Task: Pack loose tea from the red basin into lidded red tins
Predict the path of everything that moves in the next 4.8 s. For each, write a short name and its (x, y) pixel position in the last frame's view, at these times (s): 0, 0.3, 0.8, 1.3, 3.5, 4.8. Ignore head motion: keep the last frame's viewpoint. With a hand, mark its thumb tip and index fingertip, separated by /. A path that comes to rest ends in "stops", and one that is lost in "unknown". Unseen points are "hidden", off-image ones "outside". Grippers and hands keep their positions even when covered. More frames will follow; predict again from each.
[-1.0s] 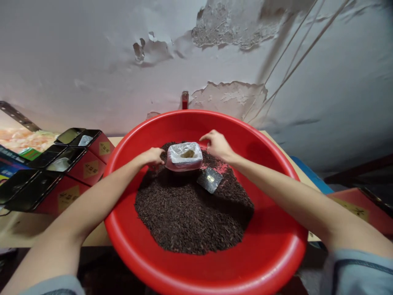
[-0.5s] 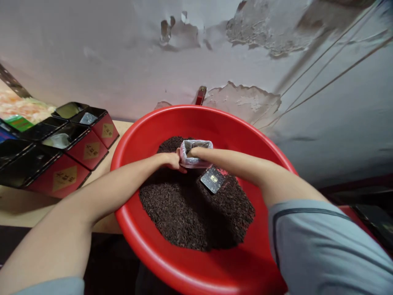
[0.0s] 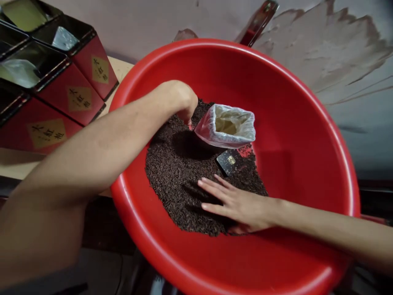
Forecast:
loose dark tea leaves: (187, 184) (194, 186) (183, 178) (187, 172) (192, 177) (220, 197)
right hand: (229, 227)/(197, 208) (188, 198)/(156, 187) (175, 186)/(157, 173) (182, 174)/(169, 166) (173, 182)/(157, 167) (261, 115)/(248, 113)

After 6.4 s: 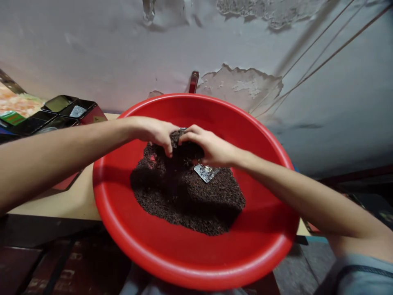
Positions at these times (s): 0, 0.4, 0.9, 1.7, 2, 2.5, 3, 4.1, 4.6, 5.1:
loose dark tea leaves: (181, 156) (184, 194) (184, 194) (173, 185) (173, 167) (188, 194) (188, 194) (188, 194) (181, 199) (183, 187)
left hand: (171, 157)/(181, 146) (179, 130)/(187, 111) (162, 194)/(162, 167) (168, 194)/(170, 176) (166, 177)/(175, 156) (184, 127)/(193, 110) unknown
right hand: (190, 159)/(177, 145) (191, 134)/(189, 128) (228, 228)/(186, 205) (187, 196)/(169, 185) (186, 181)/(169, 166) (197, 130)/(190, 120) (192, 139)/(194, 145) (190, 150)/(183, 149) (186, 187)/(181, 166) (183, 203)/(184, 177)

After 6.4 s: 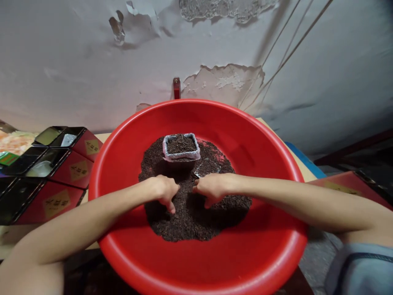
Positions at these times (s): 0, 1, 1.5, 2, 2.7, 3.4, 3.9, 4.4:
black tin lid with gold emblem: (206, 170) (206, 171) (201, 175) (196, 180) (220, 165) (222, 146) (217, 165) (217, 165)
left hand: (175, 207)/(175, 193) (186, 213)/(183, 191) (195, 206)/(195, 191) (194, 208)/(192, 189) (176, 236)/(194, 203) (182, 147)/(187, 140) (170, 128)/(163, 127) (161, 136)/(167, 127)
right hand: (204, 202)/(197, 195) (213, 173)/(214, 170) (209, 169)/(208, 170) (199, 173)/(203, 170) (215, 166)/(216, 161) (222, 143)/(217, 134) (204, 143)/(205, 144) (198, 125)/(195, 116)

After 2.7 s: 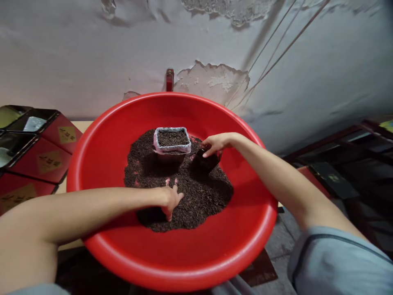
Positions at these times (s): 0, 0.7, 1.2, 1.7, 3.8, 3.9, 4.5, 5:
red tea tin: (172, 147) (172, 147) (172, 147) (172, 147) (172, 148) (172, 149) (169, 162) (174, 162)
black tin lid with gold emblem: (208, 159) (210, 141) (205, 159) stops
clear plastic liner bag: (172, 140) (172, 140) (172, 140) (174, 132) (168, 133) (172, 141) (168, 155) (179, 149)
left hand: (164, 226)/(182, 195) (175, 139)/(179, 133) (163, 119)/(155, 118) (153, 127)/(159, 118) (168, 153)/(173, 132) (164, 155)/(173, 136) (155, 161)/(178, 145) (177, 151)/(185, 144)
right hand: (204, 159)/(205, 155) (211, 138)/(207, 130) (194, 137)/(194, 139) (191, 119)/(188, 109) (173, 135)/(170, 135) (172, 142)/(169, 141) (180, 163)/(186, 162) (185, 155)/(182, 155)

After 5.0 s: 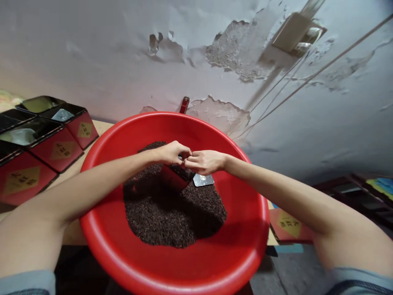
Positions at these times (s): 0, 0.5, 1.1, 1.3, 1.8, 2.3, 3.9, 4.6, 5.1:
red tea tin: (177, 174) (184, 172) (186, 172) (187, 173) (186, 169) (182, 170) hidden (326, 236) (310, 229)
black tin lid with gold emblem: (203, 179) (203, 179) (203, 179) (199, 178) (203, 167) (188, 161) hidden (321, 223) (311, 220)
clear plastic liner bag: (184, 162) (193, 162) (194, 167) (190, 171) (192, 165) hidden hidden hidden hidden
left hand: (182, 164)/(190, 159) (188, 157)/(188, 160) (188, 171)/(185, 174) (187, 178)/(189, 178) (185, 172)/(182, 173) (166, 179)/(176, 176) unknown
right hand: (188, 168)/(185, 168) (192, 161)/(195, 161) (207, 165)/(200, 168) (203, 179)/(200, 172) (209, 177)/(202, 159) (188, 177)/(189, 151) unknown

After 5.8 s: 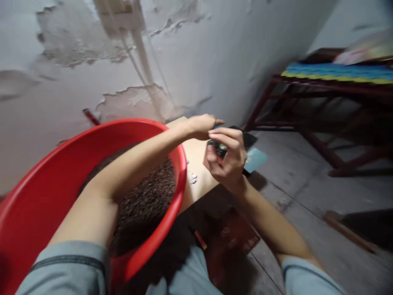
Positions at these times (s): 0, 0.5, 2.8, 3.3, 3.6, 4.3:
red tea tin: hidden hidden hidden outside (75, 128) (64, 136)
black tin lid with gold underside: hidden hidden hidden (30, 163) (82, 135) (80, 215)
left hand: (214, 135)/(220, 129) (51, 180)/(54, 165) unknown
right hand: (209, 151)/(206, 132) (89, 219)/(75, 207) (106, 205)/(100, 204) (107, 165)/(106, 163) (94, 128)/(103, 139) (31, 125)/(53, 124)

